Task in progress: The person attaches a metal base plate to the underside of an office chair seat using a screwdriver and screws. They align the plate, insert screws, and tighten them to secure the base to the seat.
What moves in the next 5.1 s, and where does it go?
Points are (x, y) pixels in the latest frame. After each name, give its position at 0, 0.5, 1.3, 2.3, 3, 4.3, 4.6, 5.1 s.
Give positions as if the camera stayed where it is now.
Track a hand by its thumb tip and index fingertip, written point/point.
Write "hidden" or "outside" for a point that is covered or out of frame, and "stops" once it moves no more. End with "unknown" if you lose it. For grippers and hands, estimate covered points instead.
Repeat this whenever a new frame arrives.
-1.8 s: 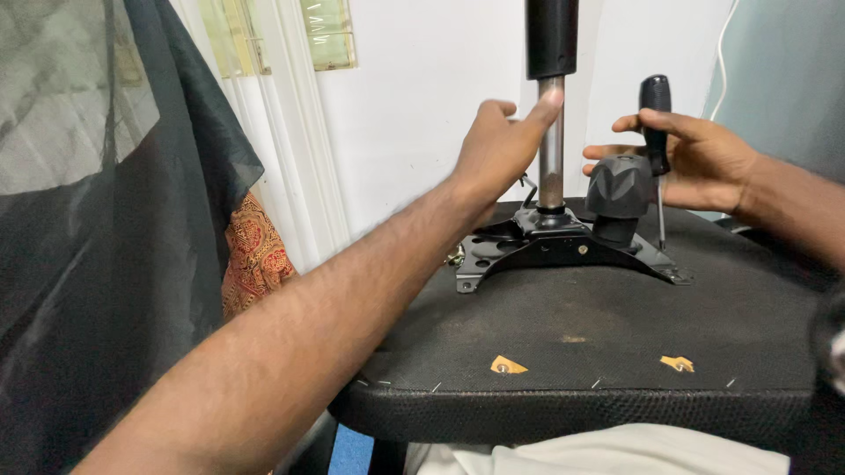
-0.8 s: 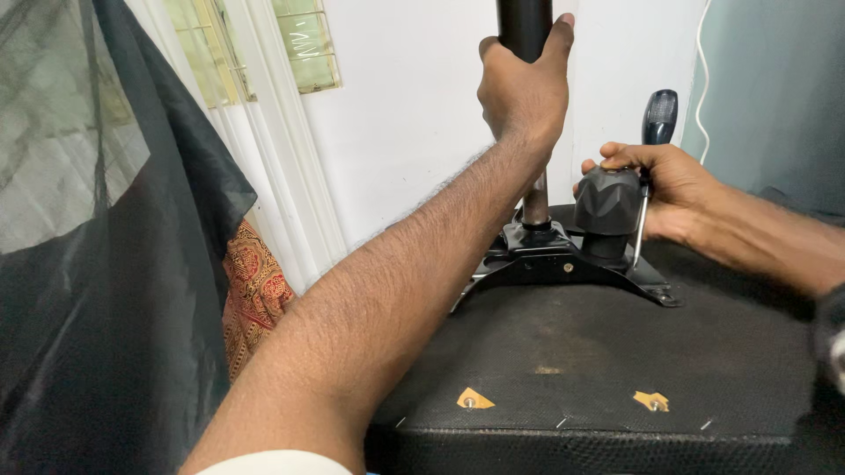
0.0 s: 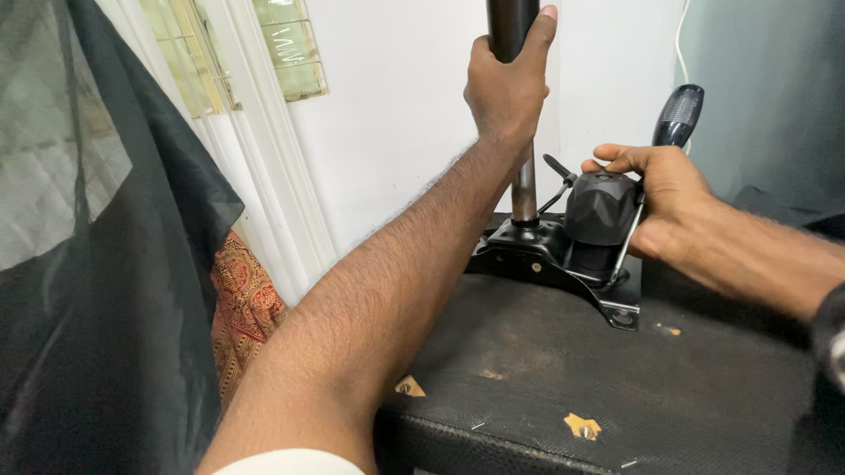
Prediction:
black-handled screwdriver: (656, 165) (658, 172) (659, 139) (740, 194) hidden (672, 158) (671, 168) (675, 173)
black office chair seat: (561, 340) (567, 341) (553, 327) (559, 313) (557, 337) (558, 357) stops
black metal base plate with knob and gas-lift column: (541, 256) (546, 260) (542, 252) (554, 236) (547, 261) (541, 287) stops
brass screw: hidden hidden (647, 238) (670, 248) (665, 286) (644, 313) stops
left hand: (547, 23)/(524, 47) (552, 32)/(511, 53) (399, 255)/(366, 238) (371, 281)/(369, 300) (356, 255)/(374, 268) (615, 118)/(603, 107) (513, 78)/(521, 96) (468, 146)/(460, 146)
right hand: (610, 171)/(598, 153) (615, 172)/(596, 161) (663, 159)/(664, 158) (673, 196)/(683, 200) (682, 184)/(694, 187) (669, 111)/(642, 123) (665, 123)/(644, 132) (675, 125)/(651, 132)

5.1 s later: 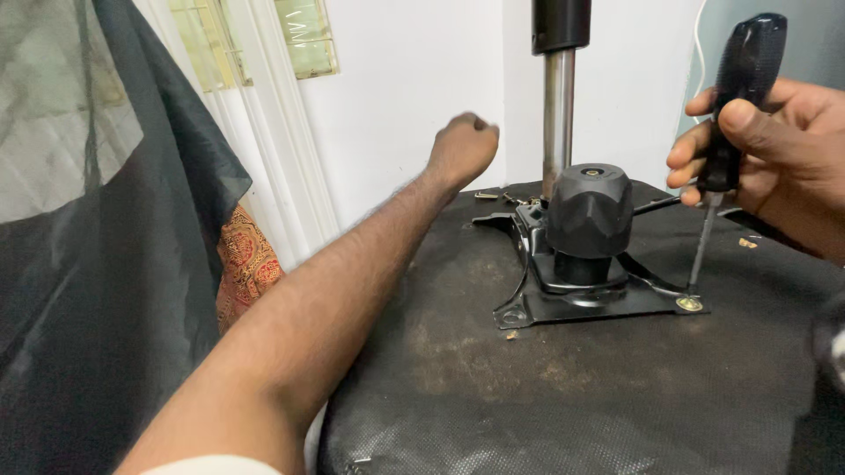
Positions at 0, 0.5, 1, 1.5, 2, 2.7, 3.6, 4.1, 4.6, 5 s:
black-handled screwdriver: (725, 156) (733, 151) (736, 136) (734, 138) (733, 149) (725, 158) (710, 162) (709, 155) (720, 157) (743, 162)
left hand: (495, 127)/(485, 128) (538, 197)/(535, 192) (519, 161)/(519, 154) (748, 20)/(731, 44) (765, 33)/(746, 46) (775, 31)/(739, 2) (747, 53)/(714, 23) (733, 63)/(714, 31) (740, 54)/(722, 40) (799, 55)/(736, 46)
right hand: (731, 102)/(699, 112) (739, 99)/(706, 105) (751, 86)/(714, 80) (742, 93)/(704, 94) (741, 100)/(699, 104) (744, 100)/(688, 142) (712, 156)/(682, 135) (701, 150)/(672, 129) (721, 149)/(673, 136) outside/(783, 14)

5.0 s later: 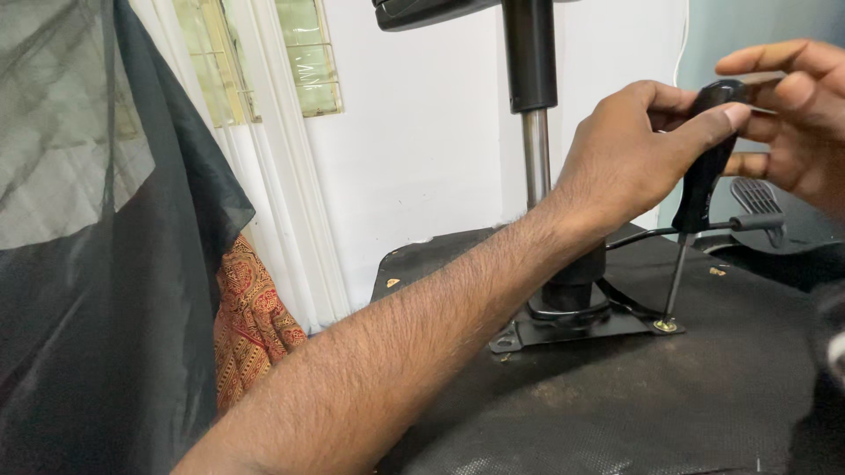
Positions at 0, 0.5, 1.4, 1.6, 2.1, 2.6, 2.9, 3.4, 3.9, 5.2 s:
left hand: (728, 118)/(685, 105) (734, 151)/(673, 118) (741, 154)/(688, 187) (733, 143)/(704, 164) (727, 142)/(700, 137) (727, 124)/(713, 164) (722, 136)/(696, 157) (749, 152)/(688, 167) (714, 142)/(707, 157) (726, 155)/(666, 152)
right hand: (763, 90)/(721, 82) (735, 84)/(731, 77) (702, 101)/(700, 82) (705, 94)/(698, 79) (724, 86)/(695, 78) (735, 88)/(718, 75) (736, 83)/(707, 78) (710, 98)/(696, 83) (729, 86)/(696, 81) (725, 85)/(688, 86)

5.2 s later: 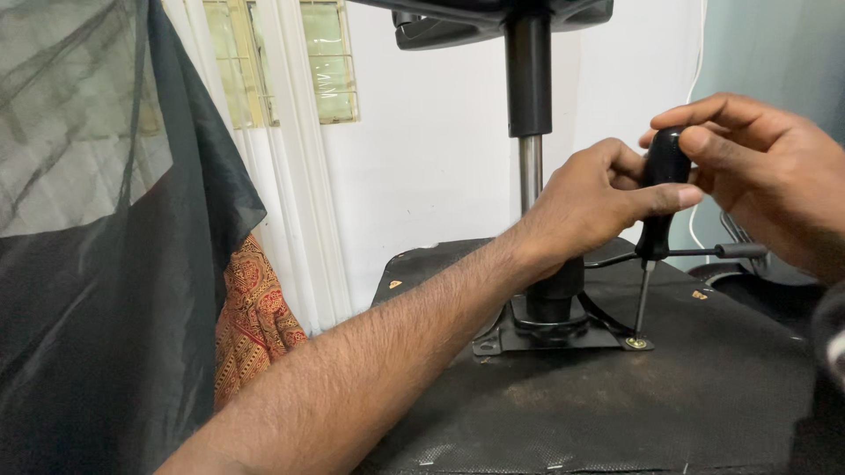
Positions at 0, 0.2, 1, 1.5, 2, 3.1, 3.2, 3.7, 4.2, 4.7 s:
left hand: (688, 197)/(643, 189) (699, 195)/(664, 201) (669, 195)/(654, 184) (686, 187)/(659, 179) (682, 191)/(648, 189) (681, 189)/(634, 185) (672, 182)/(644, 179) (677, 183)/(639, 186) (691, 194)/(640, 197) (674, 188)/(635, 183)
right hand: (690, 135)/(662, 132) (675, 154)/(666, 142) (680, 145)/(660, 142) (694, 136)/(662, 138) (678, 145)/(661, 131) (672, 145)/(661, 128) (680, 137)/(660, 126) (670, 142)/(655, 132) stops

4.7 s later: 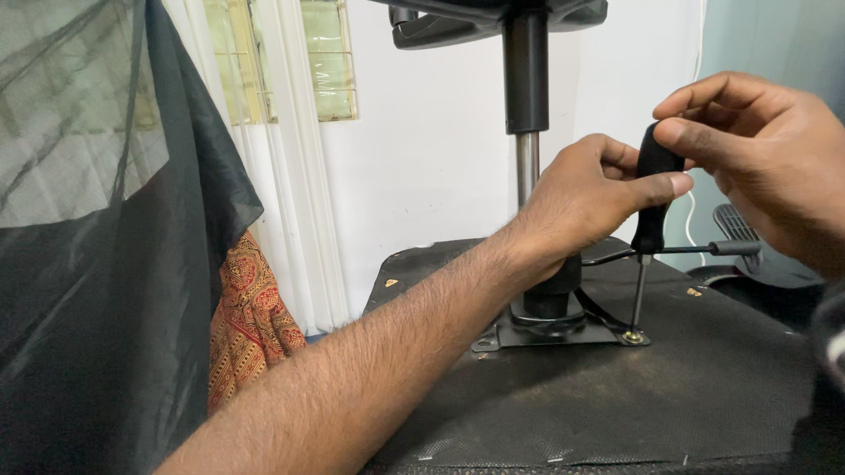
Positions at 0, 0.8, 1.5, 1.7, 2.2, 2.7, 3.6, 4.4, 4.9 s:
left hand: (674, 182)/(634, 178) (663, 165)/(644, 169) (658, 157)/(642, 166) (658, 167)/(633, 148) (658, 164)/(615, 137) (673, 167)/(614, 129) (666, 168)/(619, 132) (681, 179)/(617, 137) (657, 174)/(620, 132)
right hand: (669, 131)/(660, 120) (681, 119)/(660, 120) (681, 119)/(656, 120) (684, 118)/(657, 121) (685, 120)/(661, 118) (677, 117)/(661, 115) (682, 114)/(657, 120) (664, 123)/(655, 128) (679, 113)/(649, 125)

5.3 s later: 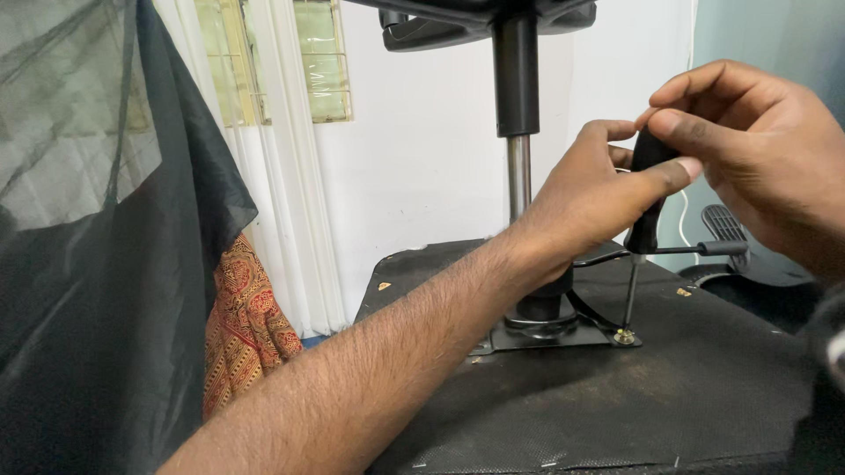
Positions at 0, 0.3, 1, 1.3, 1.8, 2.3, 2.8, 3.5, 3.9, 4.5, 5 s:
left hand: (689, 164)/(627, 131) (653, 175)/(613, 136) (650, 172)/(612, 134) (677, 180)/(620, 136) (668, 171)/(619, 130) (653, 171)/(612, 138) (668, 163)/(622, 135) (672, 155)/(625, 129) (687, 166)/(623, 123) stops
right hand: (665, 122)/(657, 111) (676, 112)/(653, 116) (679, 110)/(654, 109) (667, 118)/(658, 107) (676, 109)/(659, 105) (685, 105)/(663, 99) (686, 110)/(667, 97) (686, 105)/(669, 98) (674, 112)/(668, 96) (672, 116)/(667, 103) (675, 109)/(663, 99)

